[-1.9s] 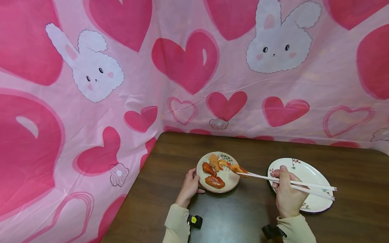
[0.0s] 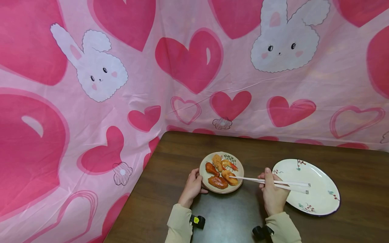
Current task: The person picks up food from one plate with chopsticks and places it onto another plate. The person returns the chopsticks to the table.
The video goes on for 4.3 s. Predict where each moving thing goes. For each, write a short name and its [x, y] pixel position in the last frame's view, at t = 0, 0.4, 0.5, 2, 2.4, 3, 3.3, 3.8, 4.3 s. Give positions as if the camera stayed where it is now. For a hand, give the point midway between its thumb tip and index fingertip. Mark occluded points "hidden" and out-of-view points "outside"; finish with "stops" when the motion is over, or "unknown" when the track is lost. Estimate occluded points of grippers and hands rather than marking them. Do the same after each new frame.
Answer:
pair of white chopsticks: [270, 182] [272, 184] [271, 185] [289, 186] [276, 214] [259, 222] [257, 222] [259, 221] hidden
right hand: [266, 175] [265, 176] [264, 177] [279, 174] [261, 211] outside outside [257, 241] unknown

